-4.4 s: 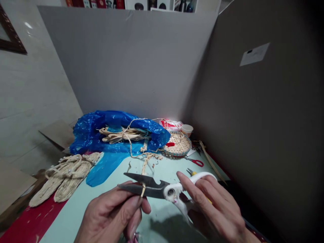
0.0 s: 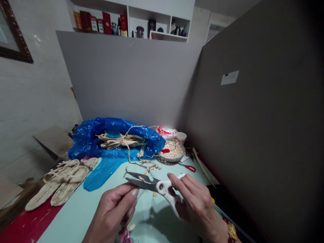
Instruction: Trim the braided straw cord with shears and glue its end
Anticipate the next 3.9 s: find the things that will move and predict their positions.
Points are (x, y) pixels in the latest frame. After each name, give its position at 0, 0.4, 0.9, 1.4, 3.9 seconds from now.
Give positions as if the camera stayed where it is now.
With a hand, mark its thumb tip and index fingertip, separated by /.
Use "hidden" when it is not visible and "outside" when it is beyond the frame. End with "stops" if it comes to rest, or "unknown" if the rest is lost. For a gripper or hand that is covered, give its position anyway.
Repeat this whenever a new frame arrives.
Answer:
white-handled shears: (161, 187) (163, 189) (174, 172) (170, 182) (167, 197)
braided straw cord: (140, 181) (136, 183) (147, 188) (150, 188) hidden
left hand: (141, 187)/(139, 204) (140, 188)/(138, 199) (143, 188)/(150, 197) (155, 195)/(152, 199) unknown
right hand: (176, 192)/(167, 177) (180, 194)/(169, 183) (163, 186)/(164, 181) (160, 199)/(162, 186) (184, 196)/(174, 179)

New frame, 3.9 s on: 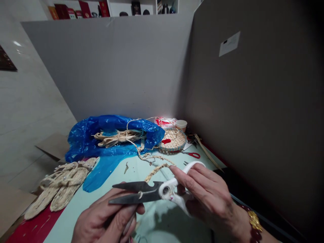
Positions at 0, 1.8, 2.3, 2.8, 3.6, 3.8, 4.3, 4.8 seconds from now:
white-handled shears: (166, 190) (168, 197) (166, 195) (170, 164) (176, 161) (176, 161) (175, 162) (183, 159)
braided straw cord: hidden hidden hidden (151, 197) (157, 204) (158, 203) (156, 204) (164, 186)
right hand: (186, 186)/(172, 169) (185, 190)/(170, 169) (183, 192)/(169, 175) (159, 183)/(160, 175) (163, 187)/(171, 165) (161, 192)/(170, 167) (162, 188)/(172, 163) (170, 179)/(178, 158)

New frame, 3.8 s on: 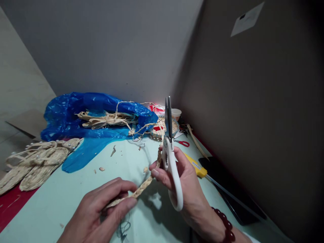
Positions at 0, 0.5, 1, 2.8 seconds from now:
white-handled shears: (169, 145) (167, 146) (175, 143) (178, 143)
braided straw cord: (144, 186) (142, 186) (153, 169) (145, 170)
left hand: (136, 196)/(140, 195) (132, 192)/(139, 200) (135, 189)/(152, 176) (133, 182)/(137, 186)
right hand: (148, 174)/(161, 151) (151, 170)/(163, 147) (160, 162)/(170, 142) (162, 159)/(170, 144)

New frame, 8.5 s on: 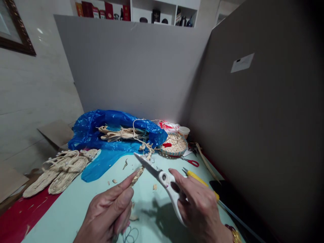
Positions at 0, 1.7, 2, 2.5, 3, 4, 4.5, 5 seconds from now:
white-handled shears: (164, 178) (184, 153) (188, 151) (185, 153) (169, 161) (176, 155) (172, 159) (166, 166)
braided straw cord: hidden (153, 178) (152, 173) (143, 174) (137, 180) (155, 181) (151, 188) (150, 193)
right hand: (184, 192)/(170, 169) (173, 160)/(177, 165) (176, 157)/(180, 161) (171, 160)/(174, 162) (157, 172)/(161, 170) (166, 168)/(169, 160) (159, 178)/(165, 164) (152, 196)/(157, 170)

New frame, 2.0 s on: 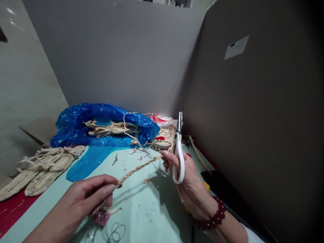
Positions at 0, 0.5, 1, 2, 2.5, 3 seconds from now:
white-handled shears: (178, 142) (176, 145) (159, 154) (166, 147) (161, 151) (154, 160)
braided straw cord: (139, 167) (130, 169) (125, 175) (142, 176) (138, 183) (135, 189)
left hand: (120, 183)/(121, 185) (97, 180)/(97, 188) unknown
right hand: (166, 150)/(170, 154) (161, 153)/(164, 155) (145, 166)/(151, 164) (153, 162)/(159, 154) (146, 172)/(154, 158) (135, 193)/(144, 164)

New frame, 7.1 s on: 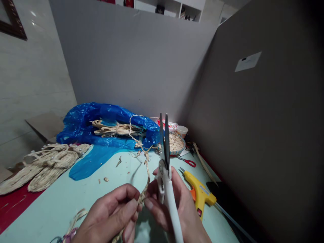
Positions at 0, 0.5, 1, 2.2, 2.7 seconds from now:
white-handled shears: (165, 172) (163, 173) (166, 175) (156, 180) (157, 177)
right hand: (134, 209)/(154, 176) (136, 204)/(154, 173) (136, 206)/(157, 172) (174, 190)/(157, 165) (175, 184)/(161, 159)

